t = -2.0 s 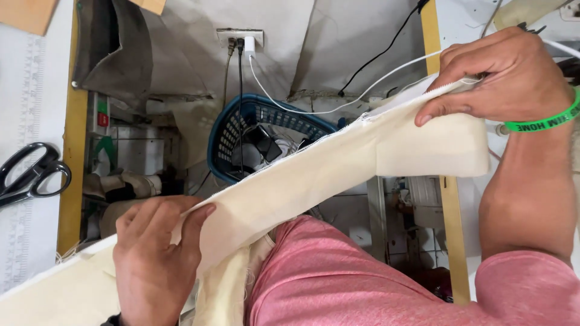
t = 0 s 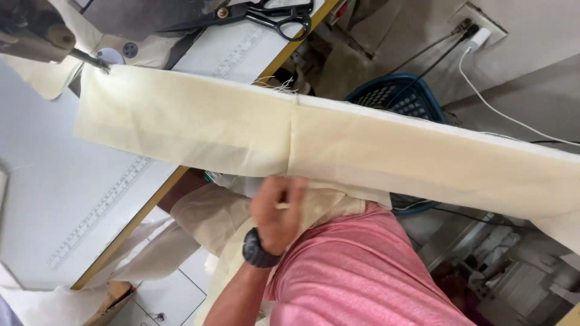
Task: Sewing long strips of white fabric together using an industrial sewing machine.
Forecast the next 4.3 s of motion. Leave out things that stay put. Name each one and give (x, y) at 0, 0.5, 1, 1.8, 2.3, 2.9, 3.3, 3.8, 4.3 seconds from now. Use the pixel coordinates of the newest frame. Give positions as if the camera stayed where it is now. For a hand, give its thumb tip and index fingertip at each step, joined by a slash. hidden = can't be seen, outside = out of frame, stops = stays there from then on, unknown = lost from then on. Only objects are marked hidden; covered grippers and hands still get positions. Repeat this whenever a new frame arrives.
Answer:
long cream fabric strip with white lining: (304, 140) (307, 140) (274, 199) (177, 176) (172, 184) (165, 182) (190, 198) (191, 203) (186, 201)
left hand: (303, 186)/(301, 186) (288, 161)/(286, 144) (254, 205)/(241, 179) (121, 187)/(75, 171) (153, 147)/(128, 133) (141, 144)/(137, 144) (155, 145)/(146, 148) (150, 150)/(144, 148) (148, 137)/(137, 131)

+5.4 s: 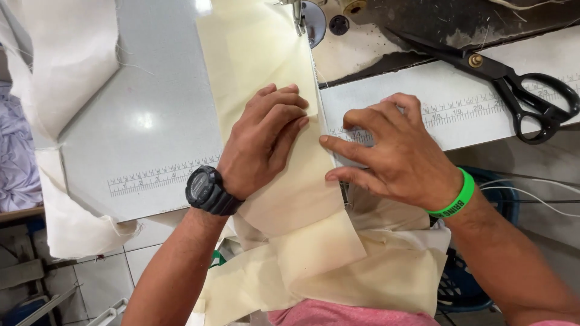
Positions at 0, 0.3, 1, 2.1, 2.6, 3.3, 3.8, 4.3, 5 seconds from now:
long cream fabric strip with white lining: (295, 177) (296, 172) (298, 182) (280, 157) (294, 165) (293, 128) (293, 129) (294, 173) (293, 166)
left hand: (302, 120)/(304, 118) (305, 120)/(307, 115) (312, 125)/(314, 114) (301, 84)/(294, 66) (295, 62)/(280, 36) (325, 213)/(317, 180) (334, 232)/(315, 195) (282, 233)/(288, 256) (293, 255)/(270, 259)
right hand: (330, 178)/(325, 141) (332, 183)/(329, 145) (330, 184)/(325, 148) (318, 155)/(316, 112) (323, 138)/(321, 89) (318, 205)/(309, 184) (329, 222)/(329, 194) (332, 251)/(347, 243) (334, 251)/(331, 235)

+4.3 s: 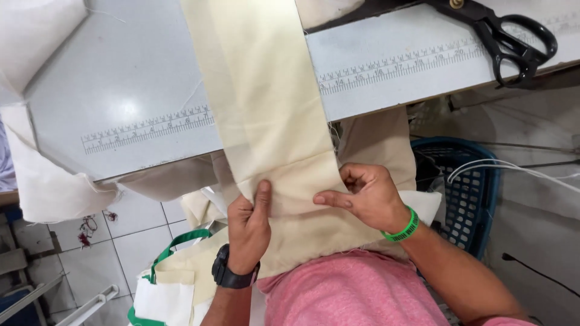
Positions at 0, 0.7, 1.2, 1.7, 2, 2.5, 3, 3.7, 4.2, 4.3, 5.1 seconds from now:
long cream fabric strip with white lining: (276, 122) (275, 114) (280, 132) (278, 133) (275, 135) outside outside (262, 42) (262, 56) (264, 58) (252, 15)
left hand: (265, 183)/(271, 207) (275, 200)/(252, 207) (307, 87)/(288, 47) (303, 86)/(287, 58) (303, 88)/(287, 56) (303, 86)/(285, 56) (303, 90)/(290, 52) (296, 55)/(284, 13) (290, 9)/outside (287, 8)/outside (304, 85)/(295, 77)
right hand: (316, 202)/(331, 193) (318, 201)/(316, 188) (307, 200)/(317, 197) (305, 202)/(307, 196) (305, 193)/(306, 186) (303, 132)/(302, 87) (296, 141)/(306, 103) (285, 89)/(304, 63) (279, 58)/(294, 16) (298, 61)/(299, 13) (331, 80)/(330, 69)

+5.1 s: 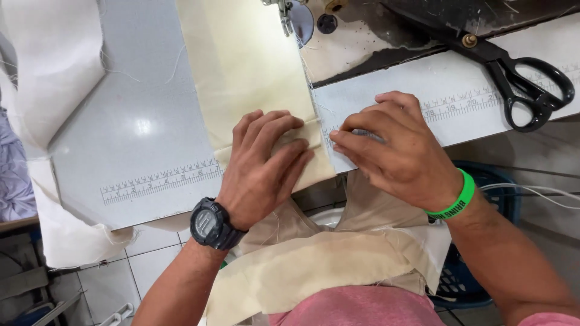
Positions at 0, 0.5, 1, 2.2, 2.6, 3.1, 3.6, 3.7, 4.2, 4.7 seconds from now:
long cream fabric strip with white lining: (258, 91) (254, 91) (252, 85) (249, 77) (252, 81) (253, 82) (253, 84) (254, 82) (250, 72) (251, 64)
left hand: (312, 152)/(302, 145) (303, 149)/(304, 147) (300, 147)/(301, 144) (296, 143)/(294, 143) (306, 144)/(305, 138) (307, 146)/(303, 144) (316, 171)/(314, 137) (315, 171)/(311, 139) (314, 170)/(310, 136) (305, 146)/(302, 109)
right hand: (338, 144)/(336, 138) (321, 173)/(322, 151) (322, 171)/(321, 152) (316, 123)/(313, 91) (316, 120)/(324, 102) (326, 137)/(332, 131) (326, 160)/(331, 148) (327, 161)/(329, 148) (322, 166)/(327, 146) (311, 145)/(321, 118)

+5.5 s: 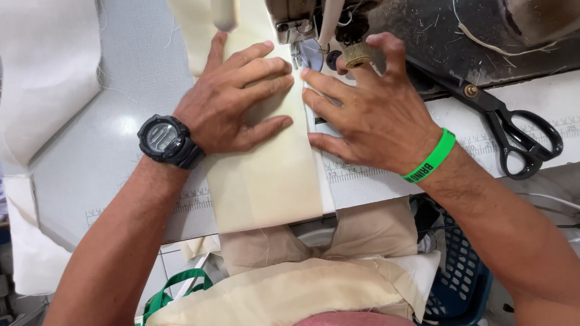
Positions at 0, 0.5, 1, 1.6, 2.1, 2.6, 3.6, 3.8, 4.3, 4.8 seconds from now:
long cream fabric strip with white lining: (265, 158) (265, 155) (281, 197) (298, 258) (298, 264) (299, 265) (303, 268) (301, 259) (282, 205) (275, 195)
left hand: (290, 120)/(292, 79) (274, 259)/(267, 242) (292, 266)/(285, 246) (304, 306)/(301, 299) outside/(305, 315) outside outside/(289, 292) (278, 306)/(274, 266) (286, 287)/(257, 307) (276, 291)/(248, 276)
right hand: (307, 136)/(312, 91) (354, 294)/(353, 266) (323, 268)/(318, 242) outside outside outside outside outside (368, 270)/(346, 236) (318, 272)/(346, 280)

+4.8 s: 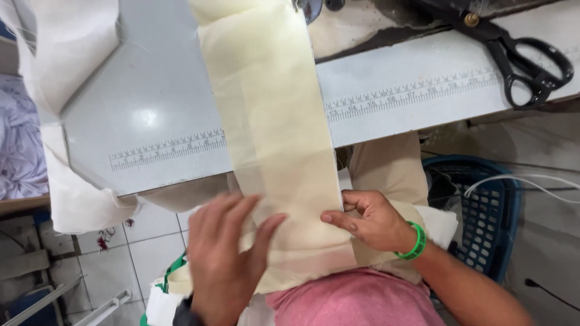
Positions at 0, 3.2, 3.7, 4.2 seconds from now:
long cream fabric strip with white lining: (281, 140) (342, 177) (348, 166) (271, 169)
right hand: (324, 218)/(351, 224) (508, 245)/(533, 254) (523, 249)/(547, 253) (449, 203)/(444, 197)

